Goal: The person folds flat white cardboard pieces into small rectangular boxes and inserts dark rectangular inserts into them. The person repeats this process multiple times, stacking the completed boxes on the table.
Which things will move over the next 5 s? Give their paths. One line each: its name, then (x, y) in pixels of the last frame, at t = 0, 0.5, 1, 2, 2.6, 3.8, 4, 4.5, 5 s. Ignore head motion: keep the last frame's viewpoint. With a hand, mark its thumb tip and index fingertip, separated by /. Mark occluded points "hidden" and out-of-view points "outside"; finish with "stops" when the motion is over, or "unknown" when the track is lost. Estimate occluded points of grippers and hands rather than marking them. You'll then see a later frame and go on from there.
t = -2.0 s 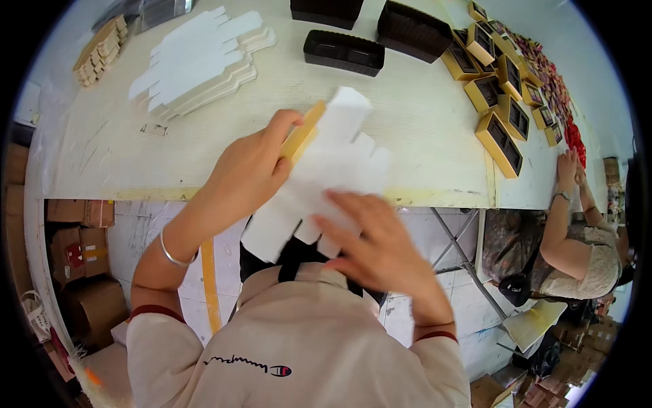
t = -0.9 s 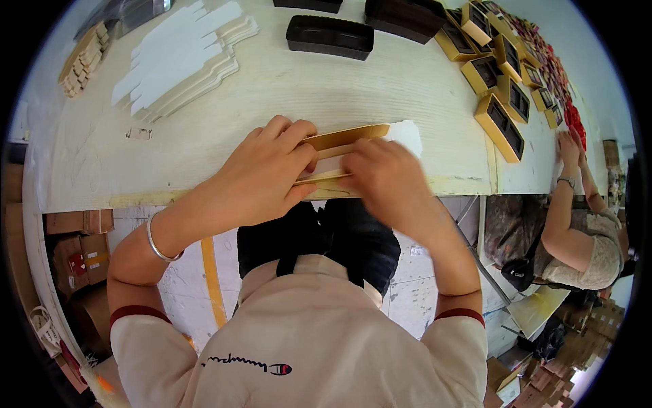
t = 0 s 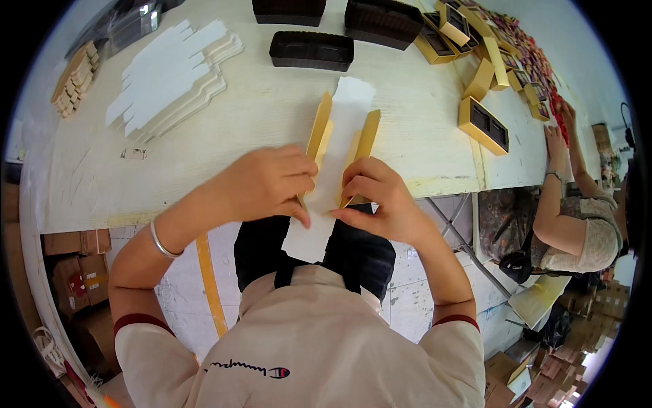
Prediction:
gold and white cardboard box: (336, 163) (334, 156) (340, 152) (325, 167) (301, 163) (301, 200) (307, 200) (297, 197) (294, 192)
left hand: (300, 220)/(310, 189) (323, 203)/(314, 195) (325, 195)/(331, 171) (287, 186)/(295, 165) (263, 134)/(269, 122) (256, 159)/(253, 154) (257, 167)/(259, 159) (251, 153)/(266, 141) (256, 146)/(269, 135)
right hand: (337, 215)/(349, 198) (345, 226)/(332, 195) (344, 199)/(352, 187) (336, 225)/(340, 199) (341, 218)/(338, 186) (298, 140)/(292, 139) (294, 142)/(289, 143) (268, 141)/(266, 137) (299, 133)/(288, 135)

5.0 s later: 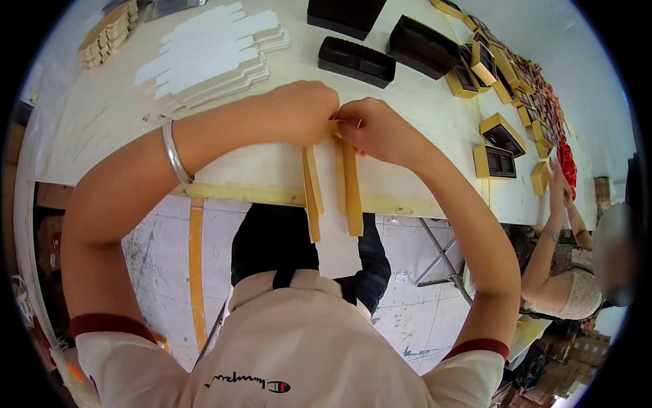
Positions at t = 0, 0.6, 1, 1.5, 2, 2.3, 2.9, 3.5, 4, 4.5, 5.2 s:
gold and white cardboard box: (332, 184) (346, 160) (352, 151) (362, 140) (358, 141) (361, 136) (367, 137) (358, 147) (346, 137) (328, 147) (364, 163)
dark plastic tray insert: (357, 61) (357, 61) (357, 61) (357, 61) (357, 61) (357, 61) (357, 61) (357, 61) (356, 44) (393, 168) (365, 160)
left hand: (305, 132)/(317, 126) (314, 117)/(311, 108) (323, 212)/(345, 183) (344, 192)/(350, 178) (346, 189)/(341, 183) (360, 183)/(361, 172) (358, 181)/(357, 174) (332, 193)/(323, 182) (311, 170)/(323, 118) (311, 172)/(338, 108) (328, 164)/(374, 113)
right hand: (348, 129)/(334, 129) (384, 158)/(356, 148) (390, 192)/(372, 176) (366, 200)/(374, 193) (379, 204)/(365, 177) (371, 193)/(371, 172) (370, 184)/(370, 171) (410, 132)/(415, 106) (380, 53)/(385, 49) (410, 129)/(412, 151) (399, 207)/(398, 161)

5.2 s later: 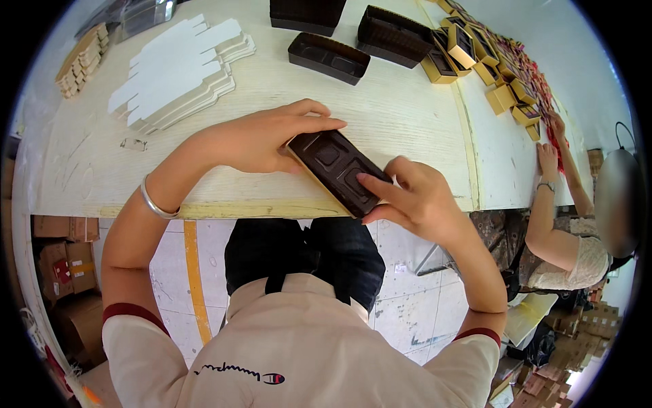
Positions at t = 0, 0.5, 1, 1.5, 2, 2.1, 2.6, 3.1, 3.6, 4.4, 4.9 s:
gold and white cardboard box: (331, 182) (340, 172) (342, 167) (360, 166) (429, 151) (444, 146) (524, 139) (524, 139) (524, 139) hidden hidden
dark plastic tray insert: (339, 171) (343, 159) (343, 160) (360, 161) (426, 142) (448, 134) (534, 139) (534, 139) (534, 139) hidden hidden
gold and white cardboard box: hidden hidden hidden hidden hidden hidden (114, 65) (114, 65) (157, 43) (335, 185) (335, 166)
left hand: (294, 185)/(340, 126) (324, 202)/(360, 120) (323, 199)/(352, 130) (340, 173)/(372, 127) (436, 177)/(440, 117) (492, 199)/(482, 120) unknown
right hand: (370, 225)/(364, 178) (369, 204)/(356, 174) (365, 188)/(359, 155) (370, 180)/(372, 128) (431, 172)/(442, 132) (465, 169)/(472, 141) (458, 95)/(467, 70) (405, 90)/(406, 73) (423, 87)/(424, 69) (461, 150)/(476, 129) (354, 230)/(358, 206)

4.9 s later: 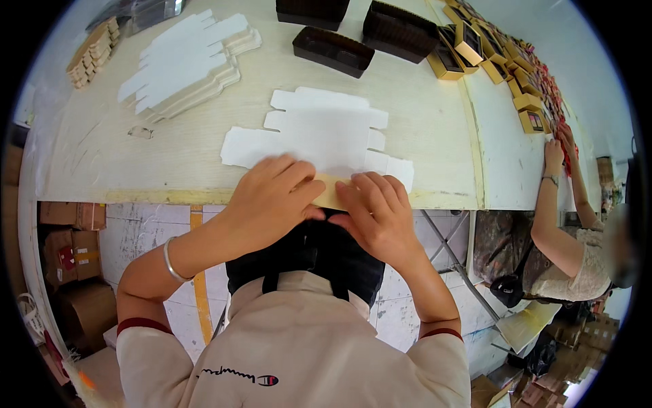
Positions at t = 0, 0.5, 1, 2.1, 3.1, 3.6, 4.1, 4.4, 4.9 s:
gold and white cardboard box: (321, 143) (313, 136) (292, 180) (333, 165) (359, 176) (358, 164) (359, 149) (355, 149) (331, 167)
left hand: (308, 217)/(315, 192) (296, 171)/(293, 162) (265, 157)/(275, 128) (305, 191)/(299, 175) (346, 229)/(360, 198) (351, 212)/(340, 205) (352, 186)/(358, 167) (342, 211)/(339, 196) (314, 202)/(320, 186)
right hand: (342, 211)/(345, 184) (329, 187)/(335, 184) (293, 280)/(280, 239) (329, 194)/(326, 189) (352, 217)/(362, 217) (369, 232)/(360, 215) (359, 196)/(371, 181) (353, 212)/(352, 196) (340, 223)/(342, 207)

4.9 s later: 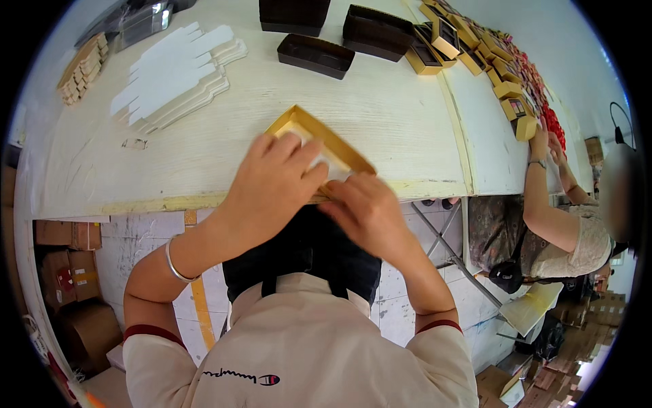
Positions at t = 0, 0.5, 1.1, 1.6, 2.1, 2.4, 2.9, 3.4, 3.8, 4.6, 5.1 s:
gold and white cardboard box: (321, 155) (307, 163) (313, 142) (342, 111) (350, 119) (343, 118) (337, 130) (337, 131) (339, 136) (301, 133) (288, 144)
dark plastic tray insert: (316, 55) (316, 55) (316, 55) (316, 55) (316, 55) (316, 55) (316, 55) (316, 55) (316, 55) (331, 39) (377, 154)
left hand: (308, 190)/(313, 174) (280, 211)/(287, 187) (309, 189)/(304, 185) (340, 161)/(343, 136) (349, 164)/(347, 128) (340, 163)/(345, 127) (334, 166)/(334, 144) (336, 178)/(327, 174) (318, 187)/(315, 158) (274, 170)/(274, 112) (272, 175)/(275, 107)
right hand: (334, 208)/(335, 192) (338, 209)/(334, 195) (341, 202)/(326, 180) (351, 165)/(364, 142) (356, 160)/(363, 134) (350, 162)/(359, 129) (340, 181)/(342, 159) (343, 184)/(344, 172) (312, 209)/(314, 176) (342, 58)/(352, 52) (370, 104)/(362, 117)

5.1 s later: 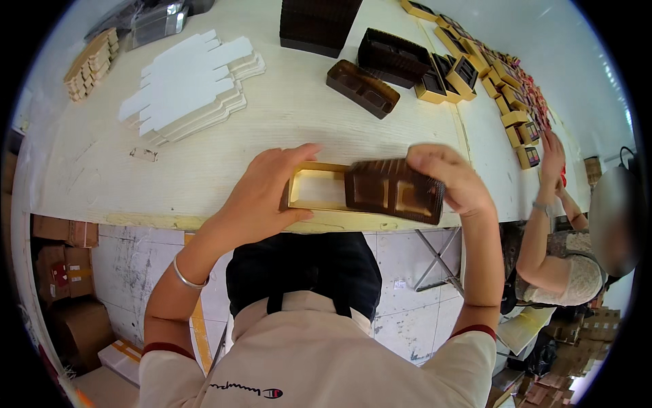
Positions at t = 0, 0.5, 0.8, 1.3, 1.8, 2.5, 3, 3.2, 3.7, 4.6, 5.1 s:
gold and white cardboard box: (326, 188) (355, 214) (340, 217) (353, 216) (357, 194) (373, 193) (366, 181) (375, 177) (433, 169) (168, 316) (168, 316)
dark plastic tray insert: (395, 191) (360, 201) (343, 204) (343, 199) (348, 188) (365, 187) (357, 174) (367, 170) (437, 159) (158, 324) (158, 324)
flat white cardboard blank: hidden hidden hidden hidden hidden hidden hidden hidden (245, 42) (81, 147) (71, 131)
left hand: (306, 215)/(316, 149) (311, 219)/(343, 176) (318, 233)/(343, 173) (335, 241)/(355, 177) (339, 235)/(355, 172) (336, 218)/(365, 170) (335, 201)/(355, 154) (337, 203)/(361, 158) (352, 297)/(359, 188) unknown
right hand: (411, 161)/(399, 170) (400, 193)/(397, 160) (377, 240)/(372, 215) (378, 231)/(364, 210) (361, 240)/(360, 196) (369, 224)/(365, 206) (354, 227)/(361, 197) (353, 230)/(358, 183) (436, 203)/(442, 176) (137, 150)/(135, 111) (128, 99)/(126, 92)

